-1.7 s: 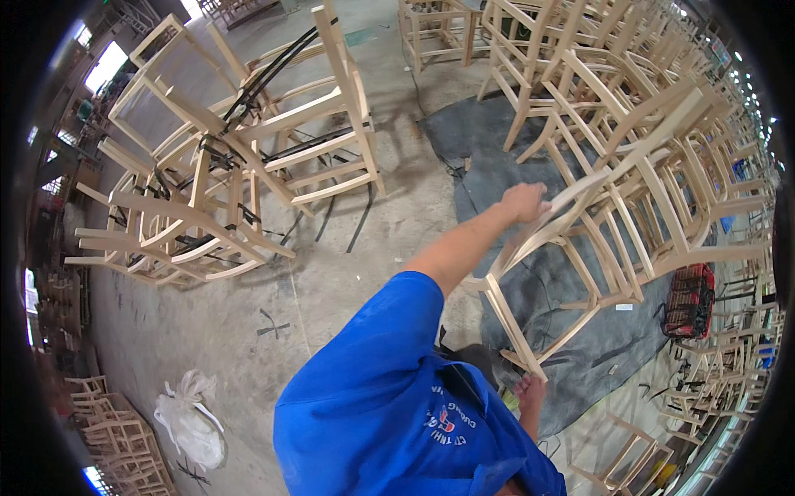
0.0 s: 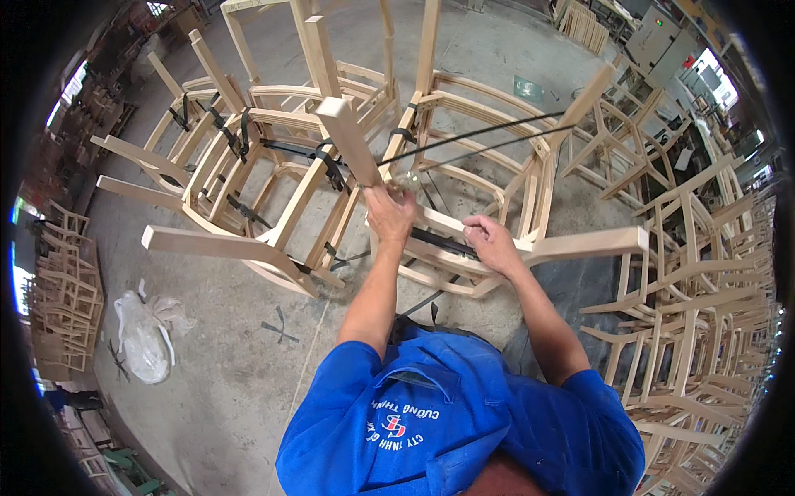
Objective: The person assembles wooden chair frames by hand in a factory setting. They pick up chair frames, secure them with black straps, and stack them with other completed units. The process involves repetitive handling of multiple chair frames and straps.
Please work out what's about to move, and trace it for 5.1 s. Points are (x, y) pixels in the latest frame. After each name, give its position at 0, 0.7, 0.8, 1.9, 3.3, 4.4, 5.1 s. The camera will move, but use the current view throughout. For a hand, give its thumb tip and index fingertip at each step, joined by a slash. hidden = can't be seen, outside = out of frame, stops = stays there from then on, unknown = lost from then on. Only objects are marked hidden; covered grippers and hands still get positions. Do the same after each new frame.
black ratchet strap: (478, 139) (465, 145) (465, 146) (477, 147) (311, 157) (393, 332) (314, 477)
left hand: (408, 192)/(390, 186) (392, 205)/(387, 189) (395, 201)/(390, 186) (405, 188)/(395, 183) (126, 378)/(144, 363) unknown
right hand: (467, 231)/(465, 224) (404, 199)/(407, 195) (404, 198)/(406, 193) (422, 182)/(430, 165) (315, 244)/(307, 219) (249, 473)/outside (450, 457)/(453, 450)

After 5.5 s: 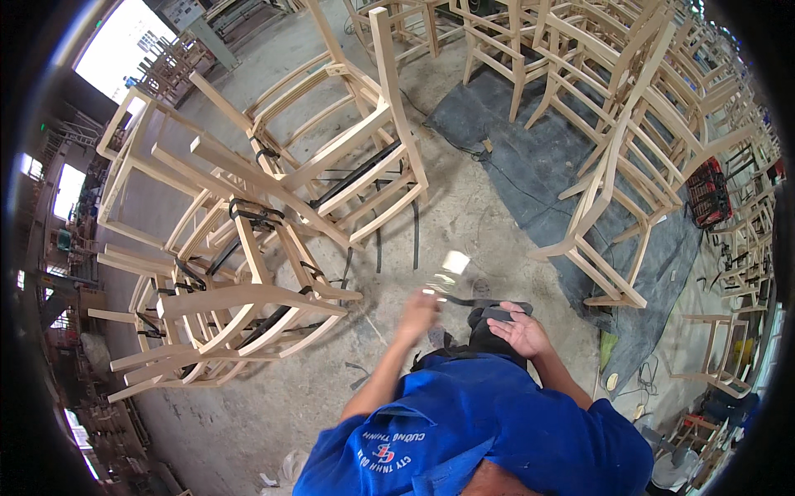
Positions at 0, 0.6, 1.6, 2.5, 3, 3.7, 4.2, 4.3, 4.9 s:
wooden chair frame: (329, 149) (329, 149) (329, 149) (329, 149) (329, 149) (330, 146) (329, 146) (325, 154) (375, 137)
black ratchet strap: (478, 301) (561, 354) (689, 338) hidden hidden hidden hidden hidden hidden
left hand: (431, 299)/(432, 298) (517, 319)/(517, 309) (530, 315)/(525, 315) (494, 323)/(493, 329) (434, 263)/(436, 270) (247, 158)/(240, 166) (246, 157)/(245, 160) (240, 163)/(240, 167) (194, 112)/(197, 117)
right hand: (514, 311)/(503, 306) (571, 362)/(570, 362) (717, 328)/(715, 326) (571, 318)/(568, 315) (567, 276)/(565, 277) (423, 149)/(427, 138) (393, 126)/(394, 116) (389, 126)/(392, 118) (454, 85)/(449, 70)

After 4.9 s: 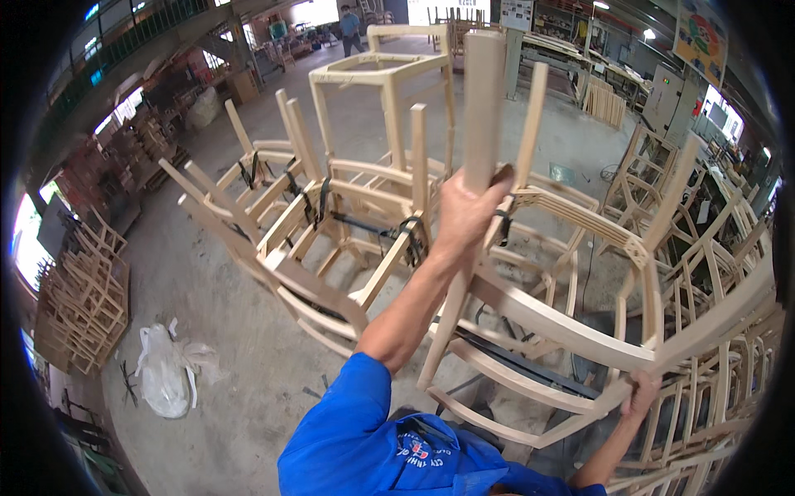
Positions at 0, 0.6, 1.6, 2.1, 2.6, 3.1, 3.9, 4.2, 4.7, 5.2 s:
wooden chair frame: (553, 316) (508, 460) outside outside outside outside outside outside outside outside
left hand: (507, 175)/(501, 177) (497, 398)/(499, 375) (270, 493)/(277, 484) outside (342, 479)/(344, 472) (343, 470)/(348, 463) (294, 494)/(294, 487) outside (264, 481)/(275, 483) (301, 474)/(307, 477)
right hand: (637, 372)/(647, 353) outside outside outside outside outside outside outside outside outside

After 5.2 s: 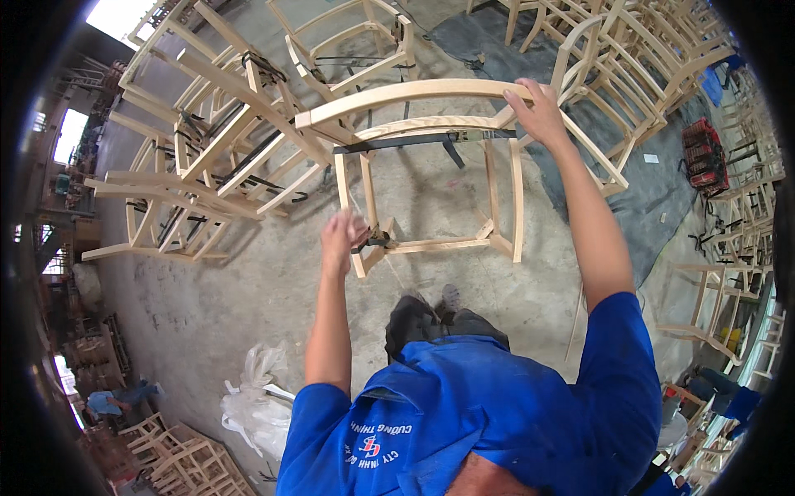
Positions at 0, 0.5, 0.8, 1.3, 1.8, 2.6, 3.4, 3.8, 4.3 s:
wooden chair frame: (422, 167) (419, 108) (417, 86) (423, 119) (418, 119) (415, 126) (418, 128) (418, 109) (418, 109)
black ratchet strap: (425, 139) (425, 139) (425, 139) (418, 132) (441, 76) (438, 80) (430, 86) (427, 86) (421, 92)
left hand: (343, 211)/(353, 215) (366, 258)/(369, 265) (365, 165)/(366, 171) (437, 93)/(433, 96) (375, 55)/(385, 55) (457, 85)/(446, 79) (420, 75)/(428, 82) (425, 83)/(433, 88) (426, 85)/(432, 91)
right hand: (507, 94)/(518, 80) (472, 24)/(484, 23) (464, 18)/(477, 18) (491, 117)/(505, 119) (490, 122)/(496, 128) (492, 127)/(497, 130) (493, 126)/(499, 130) (460, 92)/(464, 84) (447, 93)/(450, 89)

